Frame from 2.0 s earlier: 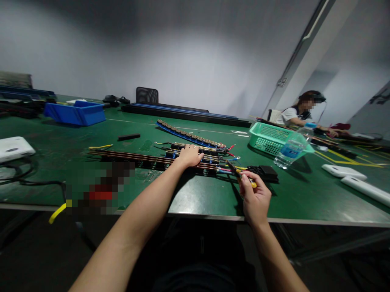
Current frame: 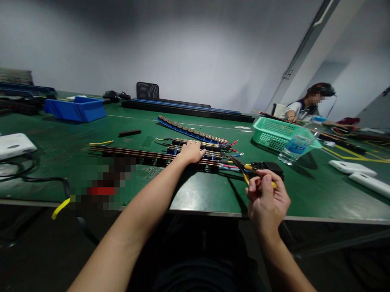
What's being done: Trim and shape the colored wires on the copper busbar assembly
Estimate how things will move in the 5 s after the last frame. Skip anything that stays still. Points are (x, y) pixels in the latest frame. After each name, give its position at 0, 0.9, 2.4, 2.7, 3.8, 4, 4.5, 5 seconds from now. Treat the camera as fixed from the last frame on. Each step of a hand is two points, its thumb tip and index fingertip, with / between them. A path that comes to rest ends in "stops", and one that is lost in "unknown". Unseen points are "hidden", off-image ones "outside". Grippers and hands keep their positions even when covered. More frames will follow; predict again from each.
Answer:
yellow-and-black handled pliers: (247, 173) (242, 178) (252, 184) (249, 180) (231, 180) (230, 182) (236, 179) (242, 177)
right hand: (266, 174)/(259, 174) (255, 180)/(249, 179) (264, 191)/(258, 179) (254, 191)/(254, 178) (225, 195)/(216, 186) (224, 198)/(212, 190) (228, 175)/(230, 183) (247, 169)/(244, 179)

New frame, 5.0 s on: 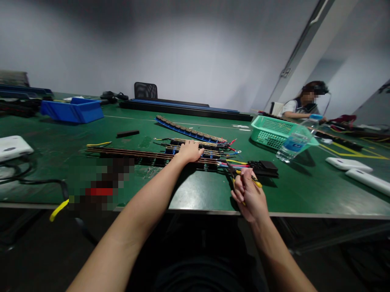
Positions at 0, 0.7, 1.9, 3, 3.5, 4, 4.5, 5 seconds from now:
right hand: (245, 168)/(242, 178) (239, 173)/(232, 175) (242, 174)/(235, 175) (237, 179)/(242, 173) (241, 184)/(245, 176) stops

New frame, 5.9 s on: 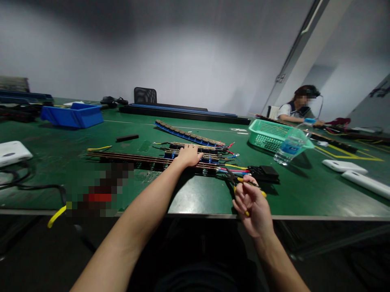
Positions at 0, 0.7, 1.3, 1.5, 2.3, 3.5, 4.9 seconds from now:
yellow-and-black handled pliers: (243, 184) (232, 187) (224, 187) (223, 189) (222, 190) (238, 184) (239, 187)
right hand: (242, 182)/(245, 182) (219, 182)/(225, 192) (212, 190)/(217, 193) (211, 189)/(216, 194) (209, 194)/(214, 192) (244, 177)/(238, 190) (230, 183)/(231, 192)

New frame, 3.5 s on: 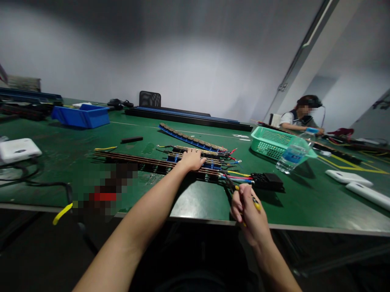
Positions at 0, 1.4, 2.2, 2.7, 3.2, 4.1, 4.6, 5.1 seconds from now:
right hand: (246, 183)/(240, 196) (232, 189)/(233, 198) (229, 192)/(229, 194) (231, 193)/(231, 195) (233, 194)/(233, 197) (236, 194)/(236, 197) (236, 194)/(237, 197) (246, 189)/(248, 192)

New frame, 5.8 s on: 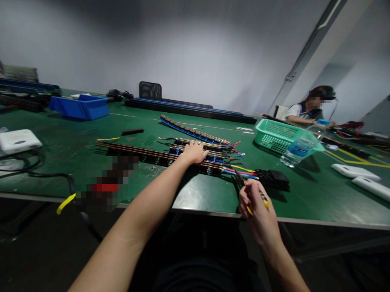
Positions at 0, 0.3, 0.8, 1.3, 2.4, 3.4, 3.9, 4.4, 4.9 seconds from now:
yellow-and-black handled pliers: (248, 189) (239, 190) (244, 148) (237, 170) (241, 181) (240, 182) (244, 180) (240, 187) (262, 190)
right hand: (251, 181)/(245, 187) (248, 194)/(233, 189) (260, 140)/(242, 144) (251, 163)/(232, 166) (261, 174)/(239, 177) (253, 180)/(239, 182) (268, 175)/(248, 179) (253, 191)/(235, 182) (267, 203)/(267, 188)

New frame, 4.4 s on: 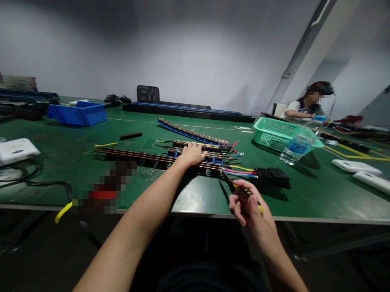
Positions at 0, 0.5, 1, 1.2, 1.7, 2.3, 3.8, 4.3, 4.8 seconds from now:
yellow-and-black handled pliers: (238, 188) (260, 190) (253, 182) (240, 186) (251, 185) (251, 185) (242, 189) (250, 184) (254, 184)
right hand: (251, 191)/(234, 183) (265, 203)/(266, 188) (251, 190)/(251, 181) (233, 199)/(230, 192) (253, 181)/(251, 188) (246, 191)/(248, 180) (235, 199)/(235, 198) (262, 182)/(257, 186) (261, 186)/(254, 179)

